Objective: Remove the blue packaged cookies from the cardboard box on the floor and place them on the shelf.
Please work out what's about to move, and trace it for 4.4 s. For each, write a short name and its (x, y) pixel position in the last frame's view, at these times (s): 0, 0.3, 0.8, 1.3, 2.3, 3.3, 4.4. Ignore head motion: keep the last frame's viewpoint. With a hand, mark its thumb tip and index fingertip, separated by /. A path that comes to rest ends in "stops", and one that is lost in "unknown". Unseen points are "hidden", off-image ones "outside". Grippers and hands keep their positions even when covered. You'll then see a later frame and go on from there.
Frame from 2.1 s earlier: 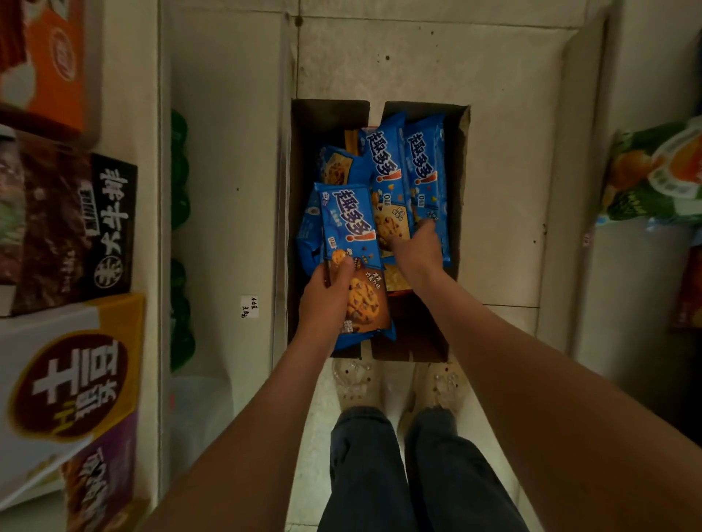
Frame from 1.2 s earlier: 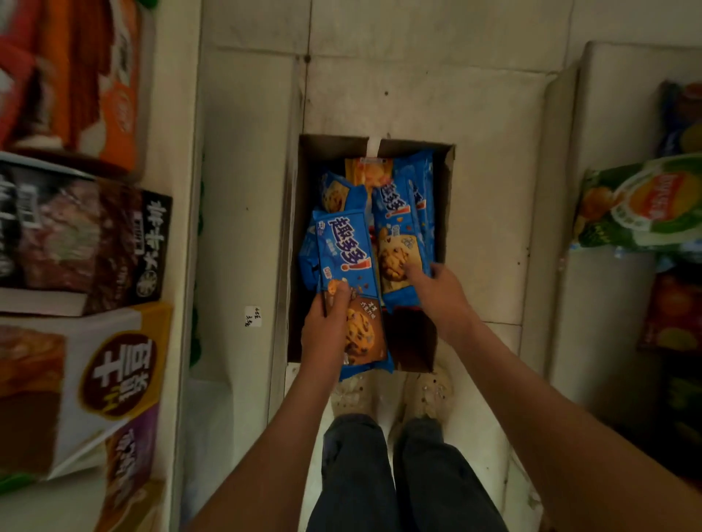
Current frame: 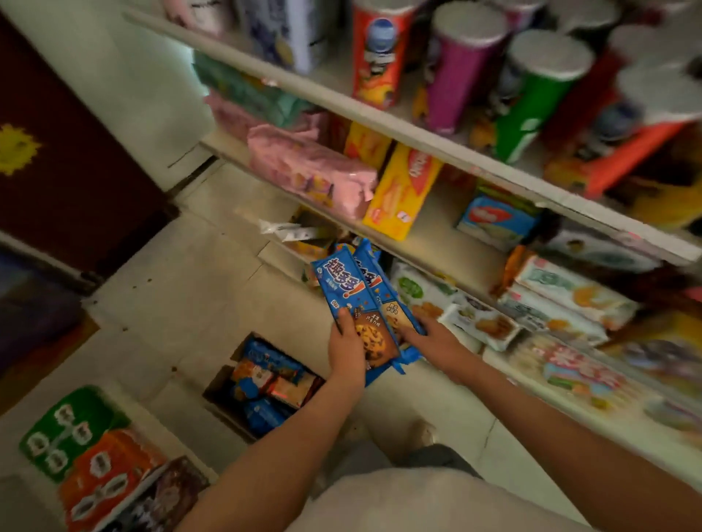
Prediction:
blue and brown cookie pack: (358, 313) (453, 345) (627, 425) outside outside outside outside
blue and beige cookie pack: (387, 302) (491, 343) (660, 413) outside outside outside outside
left hand: (344, 306)/(355, 313) (444, 339)/(446, 344) (632, 417)/(617, 412) outside outside outside outside
right hand: (396, 325)/(401, 325) (502, 368)/(498, 370) (674, 458)/(655, 450) outside outside outside outside

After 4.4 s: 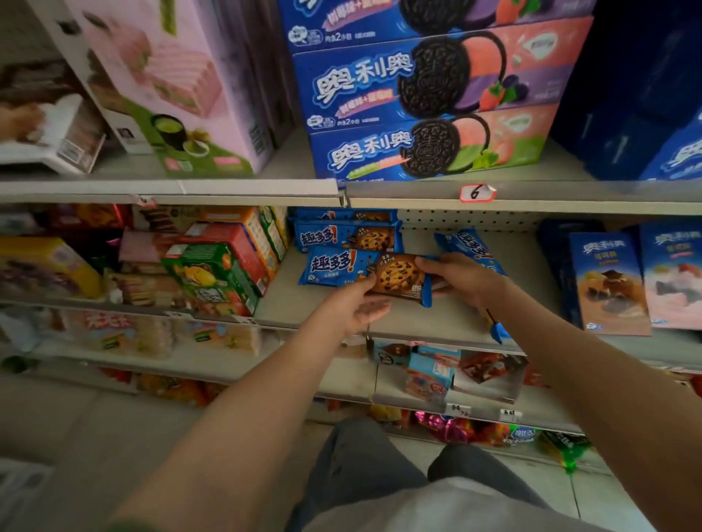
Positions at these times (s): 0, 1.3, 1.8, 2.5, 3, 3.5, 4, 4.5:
blue and brown cookie pack: (366, 274) (345, 253) stops
blue and beige cookie pack: (480, 267) (477, 281) (480, 266) (476, 231) (480, 238) hidden hidden hidden
left hand: (381, 277)/(382, 285) (414, 279)/(423, 279) (445, 272)/(472, 247) (448, 240)/(444, 249) (443, 222)/(445, 212) (461, 275)/(462, 255) (394, 301)/(390, 291) (120, 375)/(130, 375)
right hand: (413, 261)/(412, 270) (461, 275)/(503, 246) (487, 283)/(484, 247) (481, 252)/(479, 218) (488, 252)/(486, 230) (481, 277)/(478, 255) (399, 300)/(394, 283) (137, 365)/(116, 361)

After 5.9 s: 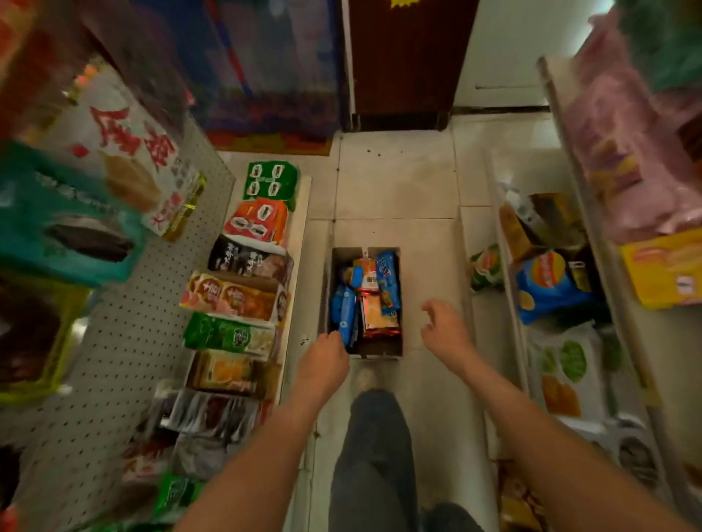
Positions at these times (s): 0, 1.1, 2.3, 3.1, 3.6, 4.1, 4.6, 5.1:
blue and beige cookie pack: (347, 315) (347, 315) (376, 319) (371, 316) (374, 301) (364, 286) (333, 284) (341, 272)
left hand: (341, 343)/(342, 345) (345, 338)/(343, 333) (358, 320)/(363, 327) (347, 320)/(342, 325) (364, 285)/(371, 300) (361, 282)/(359, 282) (333, 280)/(330, 281) (341, 267)/(337, 269)
right hand: (424, 323)/(420, 307) (335, 322)/(351, 321) (375, 313)/(373, 315) (371, 312)/(369, 311) (373, 297)/(371, 300) (376, 271)/(370, 279) (348, 272)/(356, 275) (370, 270)/(375, 271)

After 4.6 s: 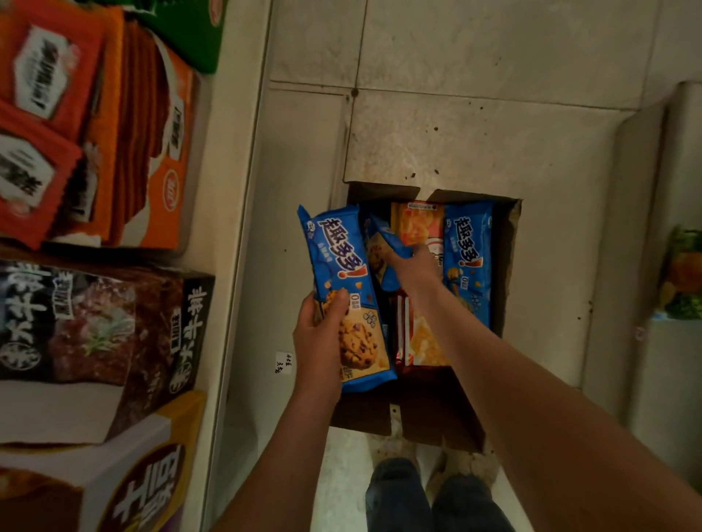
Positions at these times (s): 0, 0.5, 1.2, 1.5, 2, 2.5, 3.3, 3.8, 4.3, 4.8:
blue and beige cookie pack: (347, 298) (371, 298) hidden hidden hidden hidden hidden hidden hidden hidden
blue and beige cookie pack: (386, 252) (425, 264) hidden hidden hidden hidden hidden hidden hidden hidden
left hand: (347, 292)/(339, 283) (373, 289)/(360, 278) unknown
right hand: (384, 247)/(400, 248) (451, 279)/(460, 274) unknown

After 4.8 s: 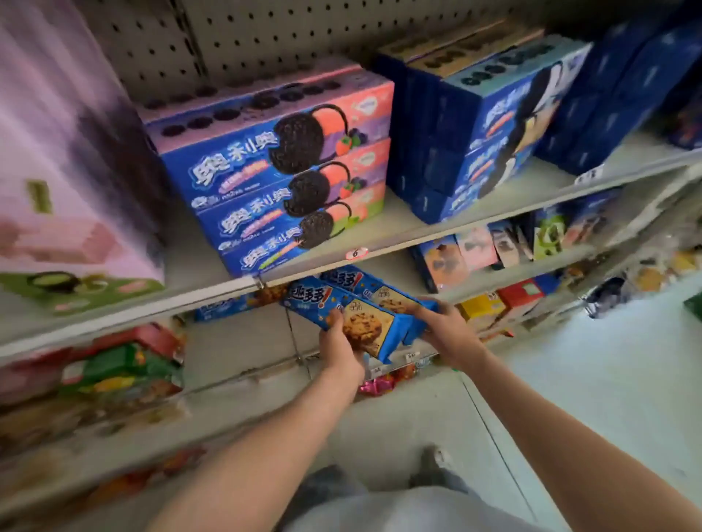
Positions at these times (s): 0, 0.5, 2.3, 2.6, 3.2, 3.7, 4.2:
blue and beige cookie pack: (346, 315) (353, 335) (369, 291) (383, 285) (375, 276) (369, 270) (376, 270)
blue and beige cookie pack: (378, 296) (382, 289) (357, 254) (354, 255) (354, 255) (354, 255) hidden
left hand: (339, 305)/(348, 311) (340, 328)/(349, 327) (355, 290)/(354, 291) (361, 282)/(363, 279) (369, 285)/(370, 280) (366, 283)/(368, 279) (338, 357)/(327, 353)
right hand: (407, 307)/(406, 304) (408, 283)/(409, 282) (368, 239)/(361, 233) (379, 279)/(378, 276) (376, 273)/(364, 256) (371, 266)/(357, 249) (342, 349)/(326, 342)

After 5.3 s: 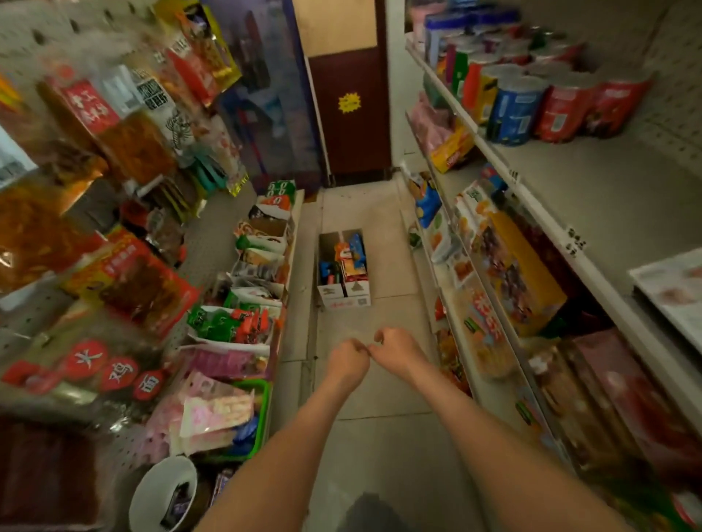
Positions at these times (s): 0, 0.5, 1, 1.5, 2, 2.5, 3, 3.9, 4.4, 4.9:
blue and beige cookie pack: (325, 271) (325, 271) (325, 271) (325, 271) (328, 270) (334, 254) (339, 254) (335, 257) (339, 236) (351, 185)
blue cookie pack with colorful chips: (358, 251) (358, 251) (358, 251) (358, 251) (358, 251) (358, 251) (358, 251) (354, 247) (357, 235) (370, 181)
left hand: (360, 352)/(366, 356) (336, 238)/(341, 244) (325, 217)/(325, 221) (327, 253)/(328, 253) (323, 265)/(326, 263) (328, 249)/(329, 255) (343, 244)/(339, 254) (340, 250)/(327, 255) (345, 228)/(331, 234) (356, 175)/(343, 180)
right hand: (367, 344)/(375, 339) (360, 238)/(363, 242) (353, 209)/(355, 213) (334, 263)/(336, 267) (321, 262)/(326, 273) (335, 247)/(334, 256) (339, 245)/(339, 253) (354, 252)/(359, 248) (357, 234)/(360, 234) (369, 178)/(375, 178)

